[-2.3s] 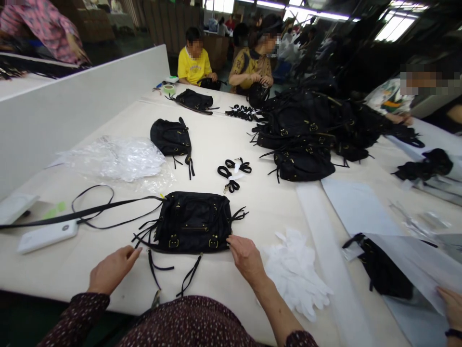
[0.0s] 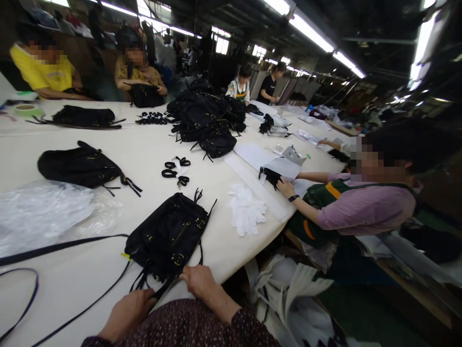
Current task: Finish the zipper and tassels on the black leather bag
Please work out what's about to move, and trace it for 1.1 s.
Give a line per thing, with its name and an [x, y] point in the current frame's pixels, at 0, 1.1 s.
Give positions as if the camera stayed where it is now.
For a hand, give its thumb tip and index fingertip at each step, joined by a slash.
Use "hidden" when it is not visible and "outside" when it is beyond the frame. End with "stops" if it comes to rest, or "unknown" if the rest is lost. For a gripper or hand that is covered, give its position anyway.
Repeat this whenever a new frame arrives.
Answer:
left hand: [151, 296]/[151, 305] [164, 289]/[161, 294]
right hand: [181, 275]/[185, 275] [202, 252]/[204, 252]

